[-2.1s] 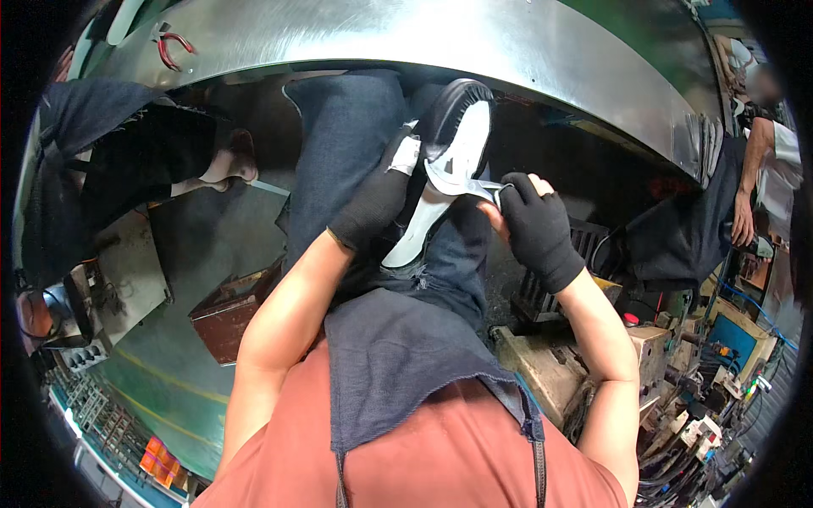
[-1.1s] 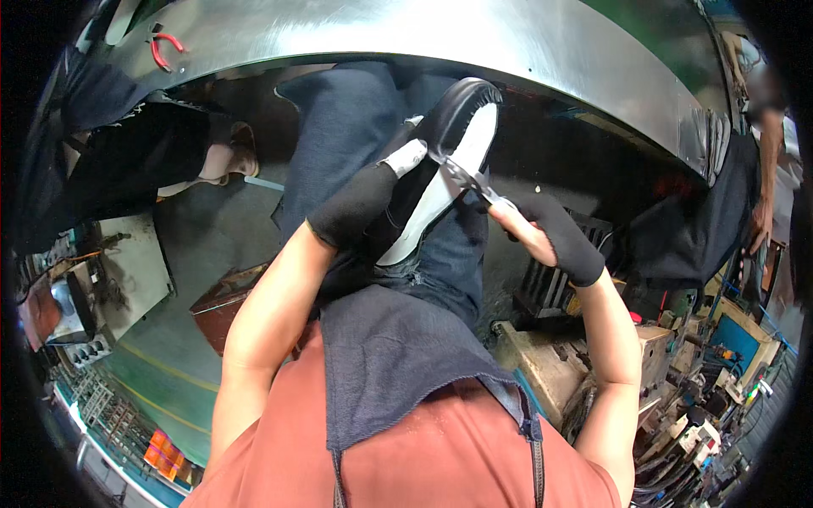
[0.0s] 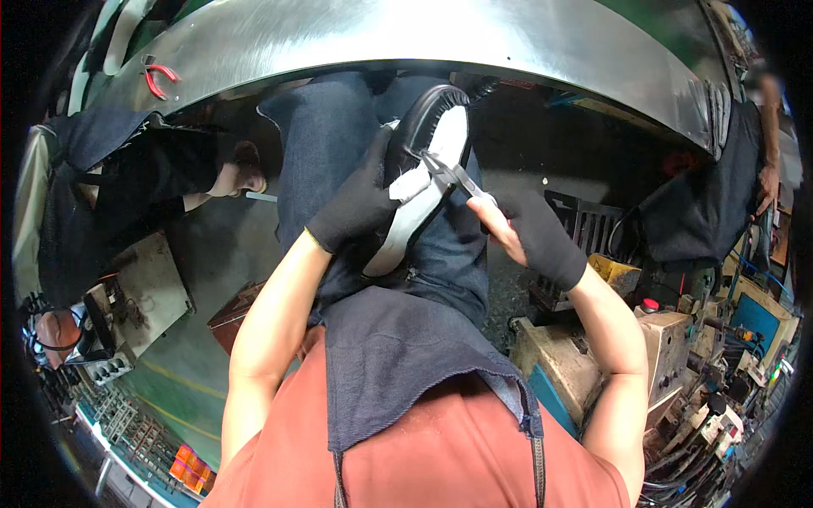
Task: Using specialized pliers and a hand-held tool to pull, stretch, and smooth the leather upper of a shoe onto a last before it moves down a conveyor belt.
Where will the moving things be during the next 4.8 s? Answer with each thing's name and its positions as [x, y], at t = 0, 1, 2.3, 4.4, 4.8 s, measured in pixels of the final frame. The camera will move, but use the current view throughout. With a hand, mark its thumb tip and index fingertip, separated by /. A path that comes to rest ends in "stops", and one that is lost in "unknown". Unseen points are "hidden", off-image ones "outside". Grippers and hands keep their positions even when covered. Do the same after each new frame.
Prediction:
steel lasting pliers: [462, 179] [472, 179] [427, 199] [540, 19] [540, 19]
black leather shoe on last: [419, 178] [423, 176] [409, 181] [386, 268] [375, 262]
left hand: [424, 182]/[397, 125] [420, 149]/[408, 134] [412, 222]/[380, 141] [349, 251]/[403, 216] [355, 274]/[392, 248]
right hand: [473, 211]/[482, 219] [479, 198]/[505, 190] [443, 221]/[465, 222] [381, 351]/[383, 208] [380, 310]/[354, 284]

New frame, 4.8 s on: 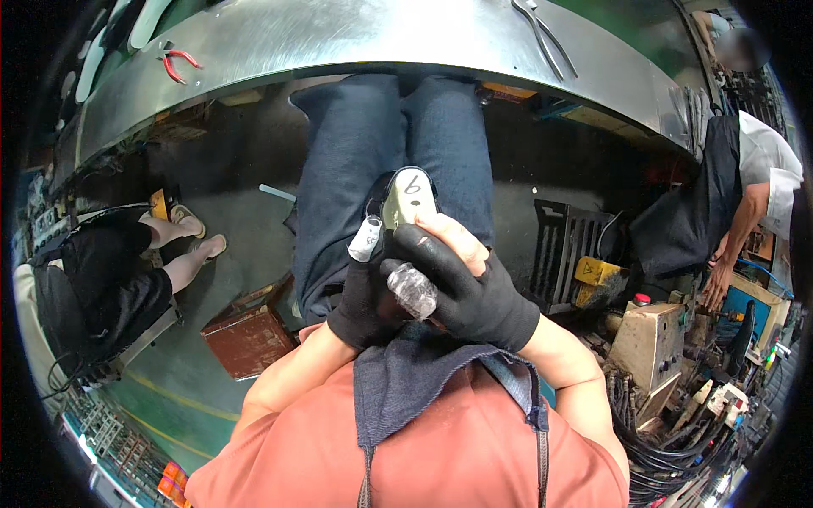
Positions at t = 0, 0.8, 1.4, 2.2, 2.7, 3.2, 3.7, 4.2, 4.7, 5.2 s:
steel lasting pliers: [542, 36] [542, 36] [542, 36] [581, 87] [513, 197] [405, 132] [418, 311] [452, 339] [449, 256] [438, 130]
black leather shoe on last: [406, 241] [422, 213] outside [620, 2] stops
black leather shoe on last: hidden outside outside outside [384, 178] [384, 156] [402, 249] [432, 272] [434, 192] [406, 180]
left hand: [387, 254]/[422, 228] [404, 270]/[419, 252] outside outside [394, 144]/[403, 99] [375, 37]/[412, 70] [326, 195]/[373, 158] [373, 208]/[397, 180] [375, 133]/[403, 116] [376, 181]/[365, 154]
right hand: [414, 286]/[395, 256] [505, 310]/[529, 207] [521, 90]/[544, 81] [577, 110]/[564, 134] [513, 234]/[482, 238] [427, 141]/[398, 152] [420, 309]/[413, 277] [471, 288]/[446, 267] [457, 242]/[449, 236] [452, 128]/[451, 158]

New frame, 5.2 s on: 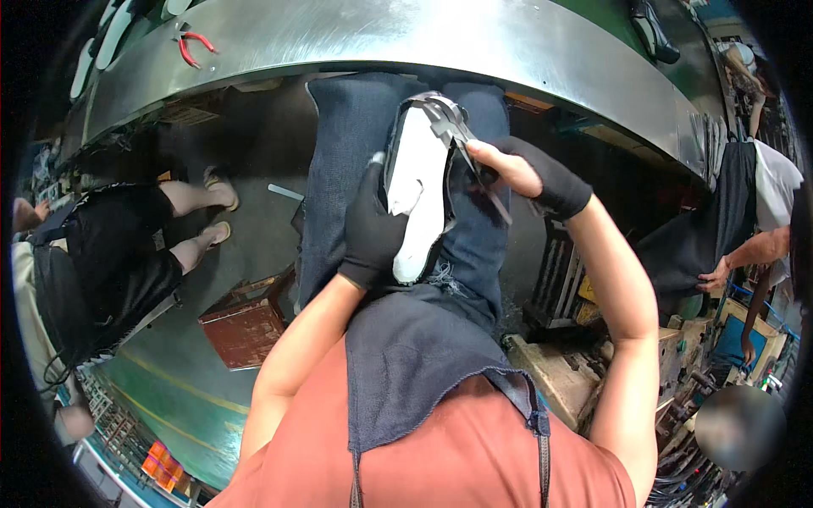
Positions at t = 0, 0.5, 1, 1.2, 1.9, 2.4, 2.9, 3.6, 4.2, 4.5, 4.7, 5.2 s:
steel lasting pliers: [462, 142] [461, 182] [431, 175] [460, 221] [442, 234] [448, 229] [446, 239] [446, 236] [476, 204] [391, 308] [427, 244] [546, 241]
black leather shoe on last: [420, 185] [432, 181] [436, 184] [431, 179] [437, 182] [440, 177] [439, 174] [438, 172] [439, 176] [440, 174] [439, 174] [376, 204]
left hand: [393, 188]/[382, 158] [403, 156]/[401, 143] [426, 203]/[402, 154] [410, 238]/[378, 200] [421, 264]/[384, 216] [415, 260]/[387, 214] [416, 262]/[384, 213] [416, 222]/[415, 203] [405, 240]/[409, 219] [430, 234]/[400, 200] [443, 257]/[406, 201] [389, 187]/[367, 111]
right hand: [477, 141]/[472, 171] [476, 182]/[487, 215] [458, 201]/[470, 205] [483, 240]/[492, 253] [470, 246]/[496, 238] [478, 241]/[496, 234] [482, 255]/[504, 251] [467, 245]/[485, 231] [494, 224]/[508, 232] [429, 322]/[446, 291] [452, 275]/[471, 259] [544, 271]/[540, 282]

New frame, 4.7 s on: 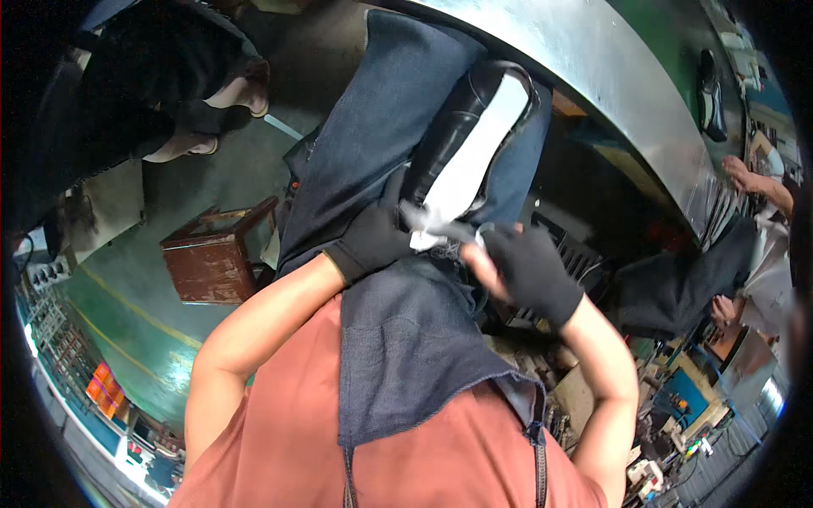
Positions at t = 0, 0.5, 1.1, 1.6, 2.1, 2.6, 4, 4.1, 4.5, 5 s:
steel lasting pliers: [445, 229] [560, 256] [482, 217] [496, 207] [515, 212] [510, 176] [466, 224] [443, 262] [516, 198] [511, 179]
black leather shoe on last: [467, 150] [405, 171] [498, 171] [479, 144] [487, 153] [488, 155] [490, 167] [493, 166] [488, 168] [486, 165]
left hand: [444, 240]/[421, 168] [431, 157]/[429, 57] [458, 224]/[440, 147] [448, 180]/[427, 119] [478, 180]/[454, 104] [475, 180]/[459, 109] [472, 224]/[459, 112] [475, 223]/[457, 112] [474, 219]/[464, 114] [493, 197]/[478, 125]
right hand: [457, 267]/[481, 254] [546, 284]/[537, 293] [494, 243]/[515, 251] [521, 239]/[540, 242] [527, 245]/[527, 252] [516, 195]/[529, 198] [483, 258]/[505, 248] [470, 277]/[492, 257] [530, 227]/[531, 240] [511, 198]/[521, 201]

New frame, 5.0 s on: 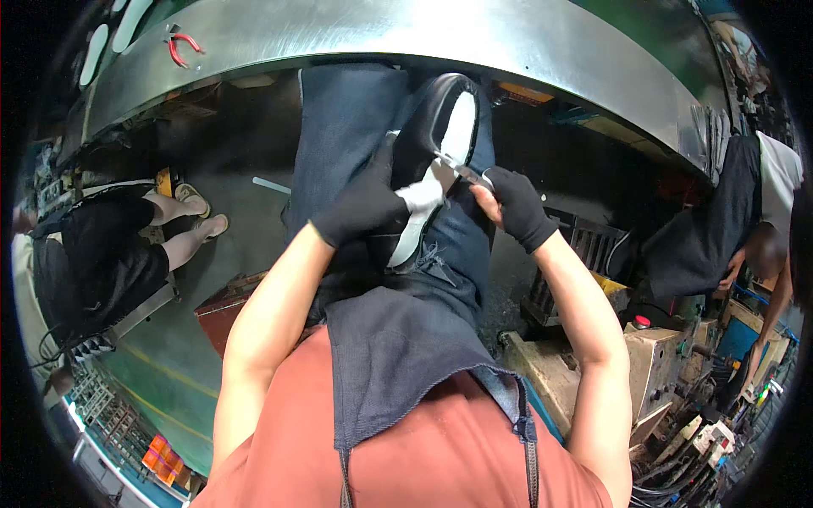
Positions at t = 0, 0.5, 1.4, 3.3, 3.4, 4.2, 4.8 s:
steel lasting pliers: [467, 174] [481, 188] [516, 179] [462, 224] [461, 205] [447, 192] [461, 184]
black leather shoe on last: [429, 168] [437, 168] [440, 174] [374, 115] [326, 36] outside outside
left hand: [438, 192]/[416, 136] [439, 152]/[401, 124] [443, 148]/[420, 124] [379, 90]/[365, 66] [322, 8]/[335, 17] outside [391, 13]/outside
right hand: [472, 191]/[485, 192] [496, 208]/[510, 216] [536, 204]/[556, 205] [471, 234]/[446, 255] [469, 217]/[441, 237] [451, 197]/[438, 219] [466, 184]/[446, 199]

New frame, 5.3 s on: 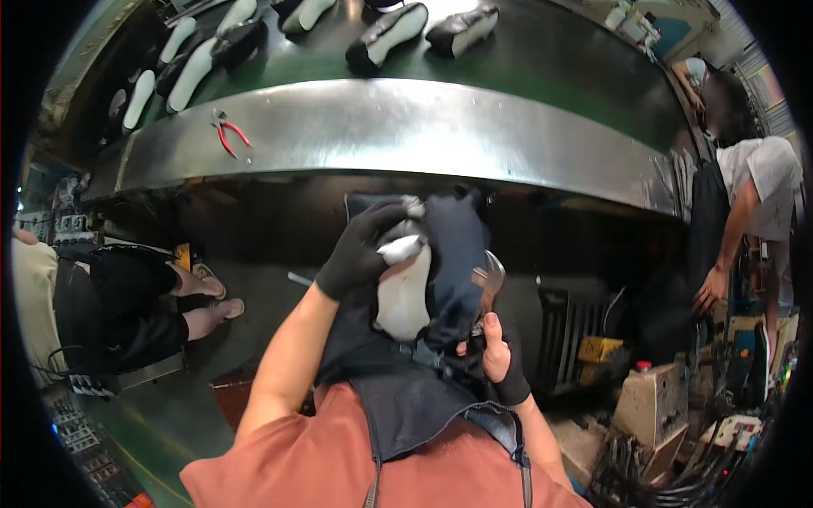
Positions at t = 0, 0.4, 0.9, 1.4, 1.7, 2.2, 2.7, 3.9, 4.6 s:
steel lasting pliers: [488, 295] [439, 278] [434, 268] [431, 424] [437, 419] [449, 410] [463, 399] [456, 263] [450, 295]
black leather shoe on last: [404, 277] [423, 267] [434, 259] [411, 320] [413, 325] [411, 320] [410, 337] [430, 255] [425, 255]
left hand: [414, 246]/[416, 212] [410, 183]/[442, 205] [428, 197]/[453, 211] [383, 324]/[385, 272] [437, 369]/[414, 283] [438, 368]/[401, 280] [386, 303]/[391, 275] [421, 236]/[420, 226] [402, 303]/[387, 276]
right hand: [495, 312]/[465, 338] [450, 293]/[424, 307] [426, 289]/[421, 302] [443, 401]/[431, 382] [452, 393]/[447, 373] [463, 399]/[475, 372] [464, 389]/[474, 364] [468, 258]/[477, 284] [462, 304]/[471, 312]

